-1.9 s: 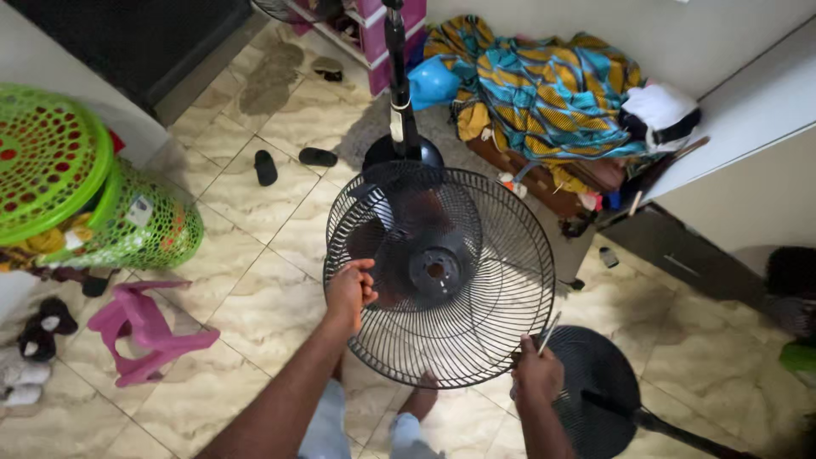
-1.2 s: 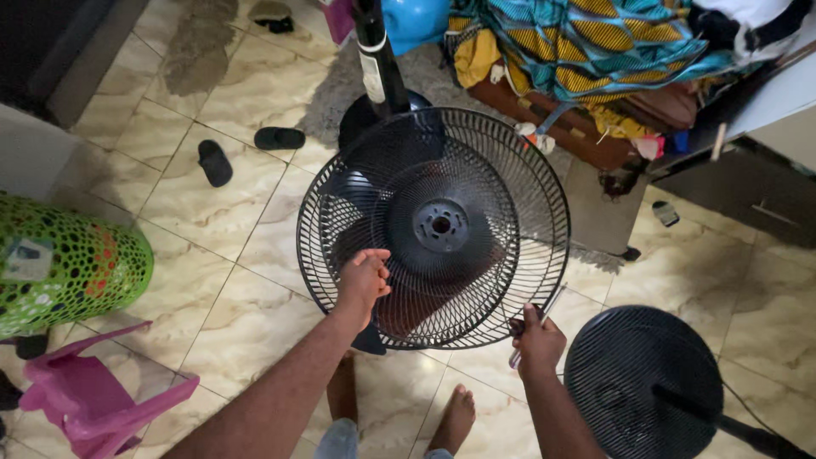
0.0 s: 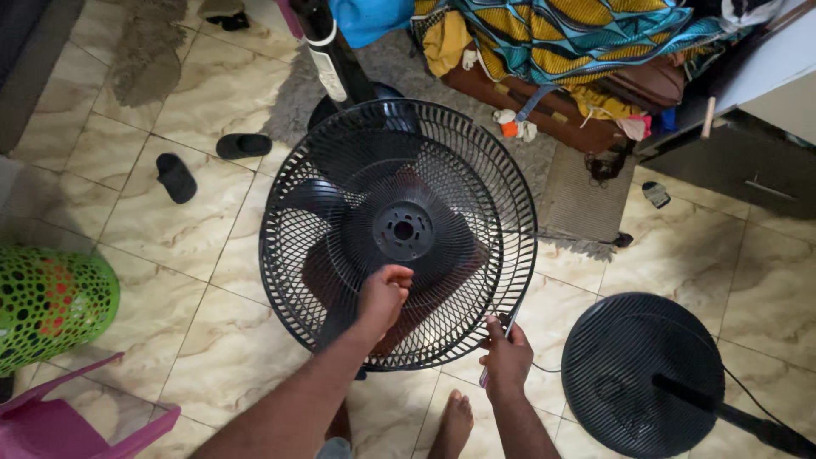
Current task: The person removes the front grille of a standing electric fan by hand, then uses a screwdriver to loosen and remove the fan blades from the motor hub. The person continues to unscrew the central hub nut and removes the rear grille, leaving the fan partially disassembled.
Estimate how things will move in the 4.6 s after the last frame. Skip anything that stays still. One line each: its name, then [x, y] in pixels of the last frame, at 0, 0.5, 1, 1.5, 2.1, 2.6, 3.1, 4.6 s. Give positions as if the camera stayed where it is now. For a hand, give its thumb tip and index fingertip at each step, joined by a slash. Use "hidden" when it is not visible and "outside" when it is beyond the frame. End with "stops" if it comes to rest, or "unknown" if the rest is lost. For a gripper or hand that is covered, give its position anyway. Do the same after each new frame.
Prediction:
screwdriver with purple handle: [500, 344] [497, 347] [504, 351] [506, 352] [529, 343] [533, 358] outside hidden
left hand: [404, 290]/[410, 274] [424, 302]/[441, 288] [405, 259]/[426, 244] [410, 253]/[427, 230] [406, 260]/[407, 224] [501, 280]/[494, 255] [685, 404]/[686, 379] unknown
right hand: [491, 320]/[489, 323] [487, 320]/[487, 323] [491, 326]/[491, 327] [491, 327]/[492, 328] [512, 328]/[520, 329] [522, 363]/[530, 325] outside unknown

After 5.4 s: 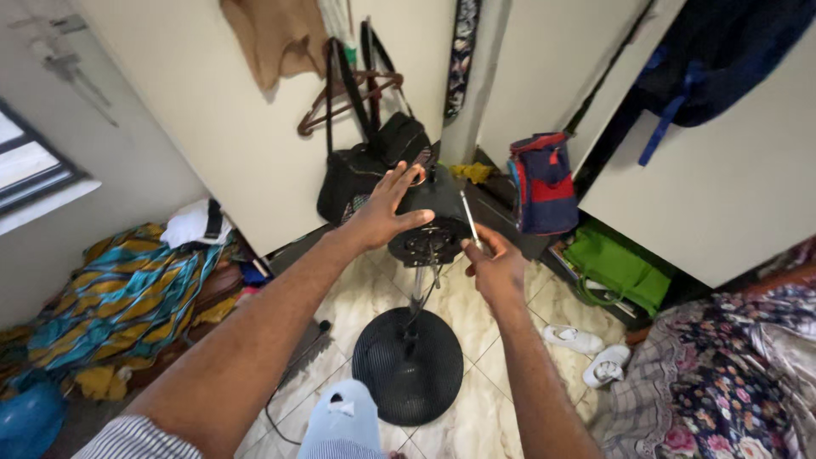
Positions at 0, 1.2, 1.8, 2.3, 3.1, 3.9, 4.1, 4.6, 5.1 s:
screwdriver with purple handle: [476, 238] [448, 269] [445, 264] [443, 263] [443, 261] [428, 264] [418, 271] stops
left hand: [429, 219]/[414, 165] [429, 208]/[414, 161] [431, 209]/[418, 160] [431, 209]/[417, 160] [427, 216]/[432, 212] [429, 211]/[435, 183] [433, 214]/[438, 186] [436, 216]/[443, 187] [423, 206]/[433, 181]
right hand: [465, 243]/[472, 228] [448, 280]/[448, 260] [442, 276]/[443, 256] [446, 276]/[443, 255] [440, 270]/[438, 256] [425, 274]/[434, 258] [426, 264]/[404, 254] [422, 271]/[411, 254] [429, 263]/[407, 264]

